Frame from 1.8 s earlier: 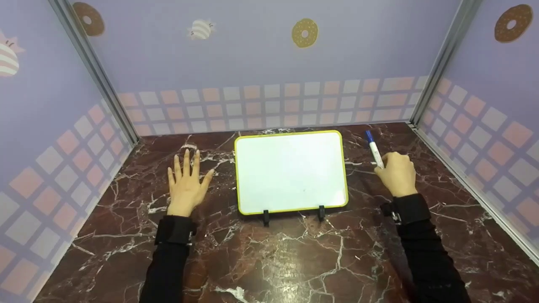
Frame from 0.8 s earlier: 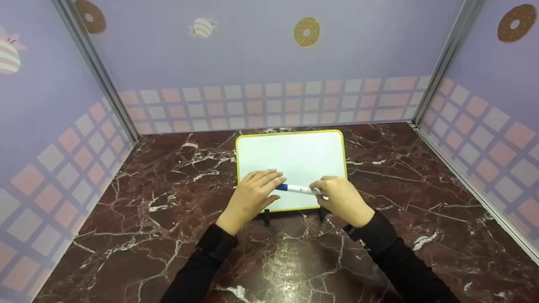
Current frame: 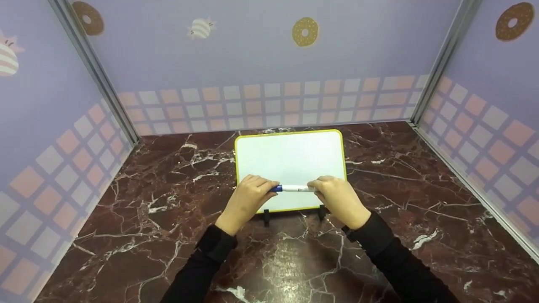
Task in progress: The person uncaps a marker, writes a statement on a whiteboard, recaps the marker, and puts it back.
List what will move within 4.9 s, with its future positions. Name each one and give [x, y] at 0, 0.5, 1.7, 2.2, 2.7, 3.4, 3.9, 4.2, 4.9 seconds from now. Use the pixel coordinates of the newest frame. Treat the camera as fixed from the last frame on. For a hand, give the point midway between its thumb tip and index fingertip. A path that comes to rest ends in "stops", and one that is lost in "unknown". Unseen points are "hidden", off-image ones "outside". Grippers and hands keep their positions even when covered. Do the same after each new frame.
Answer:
white marker with blue end: [302, 189] [308, 179] [308, 180] [307, 181] [307, 182] [296, 193] [293, 198] [294, 194] [296, 187]
blue marker cap: [276, 189] [254, 174] [209, 194] hidden hidden [210, 207] stops
left hand: [275, 187] [254, 171] [204, 189] [203, 196] [217, 167] [287, 191] [285, 195] [284, 192] [283, 187]
right hand: [308, 186] [316, 179] [316, 179] [316, 180] [315, 181] [304, 189] [298, 192] [297, 184] [295, 181]

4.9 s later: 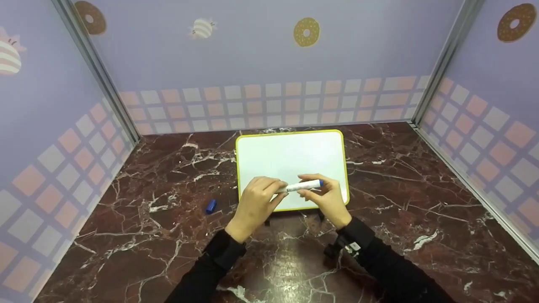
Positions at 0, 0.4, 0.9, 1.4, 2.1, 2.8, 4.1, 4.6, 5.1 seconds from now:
white marker with blue end: [296, 187] [300, 190] [303, 184] [281, 173] [270, 168] [272, 174] [278, 177] [280, 177] [283, 175]
left hand: [284, 187] [286, 189] [236, 159] [237, 174] stops
right hand: [296, 181] [292, 187] [294, 179] [266, 166] [258, 163] [260, 170] [266, 172] [270, 172] [273, 170]

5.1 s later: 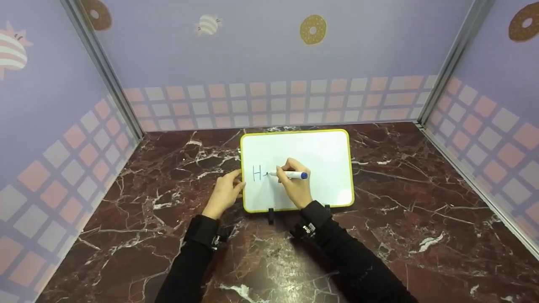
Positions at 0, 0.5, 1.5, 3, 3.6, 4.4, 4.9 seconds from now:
white marker with blue end: [288, 174] [287, 177] [292, 171] [302, 176] [306, 175] [310, 172] [323, 172]
right hand: [278, 169] [275, 172] [281, 165] [291, 172] [294, 167] [301, 165] [313, 166]

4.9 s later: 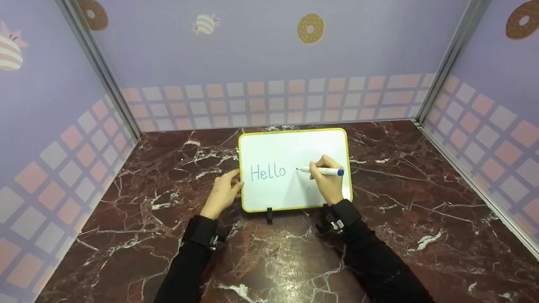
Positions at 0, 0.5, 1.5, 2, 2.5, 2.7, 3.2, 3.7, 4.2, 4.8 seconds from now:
white marker with blue end: [321, 171] [319, 172] [326, 169] [330, 169] [329, 169] [330, 167] [338, 166] [337, 167] [343, 164] [343, 164]
right hand: [311, 165] [310, 167] [317, 162] [321, 163] [321, 164] [324, 161] [328, 161] [330, 162] [336, 158] [335, 158]

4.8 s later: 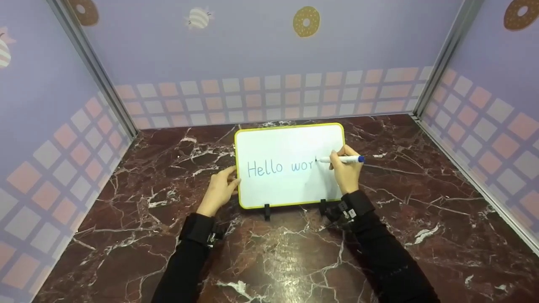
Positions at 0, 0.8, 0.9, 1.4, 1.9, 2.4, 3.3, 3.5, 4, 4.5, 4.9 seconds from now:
white marker with blue end: [340, 159] [349, 157] [350, 157] [347, 158] [351, 155] [351, 157] [360, 154] stops
right hand: [332, 154] [343, 152] [343, 152] [340, 154] [342, 149] [344, 153] [351, 147] [352, 149] stops

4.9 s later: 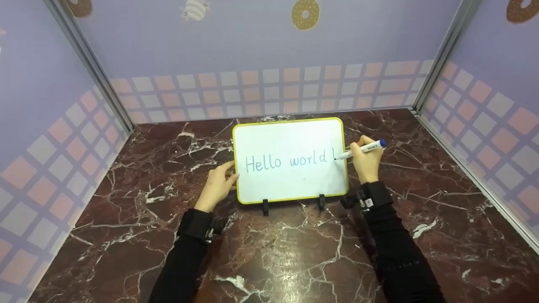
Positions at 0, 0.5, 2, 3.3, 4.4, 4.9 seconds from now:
white marker with blue end: [360, 150] [380, 142] [326, 156] [310, 168] [306, 161] [299, 156]
blue marker cap: hidden [207, 198] [256, 165] [277, 171] [273, 167] [266, 163]
left hand: [235, 165] [211, 177] [255, 162] [276, 168] [272, 165] [265, 159]
right hand: [354, 146] [371, 135] [316, 148] [293, 161] [293, 150] [289, 155]

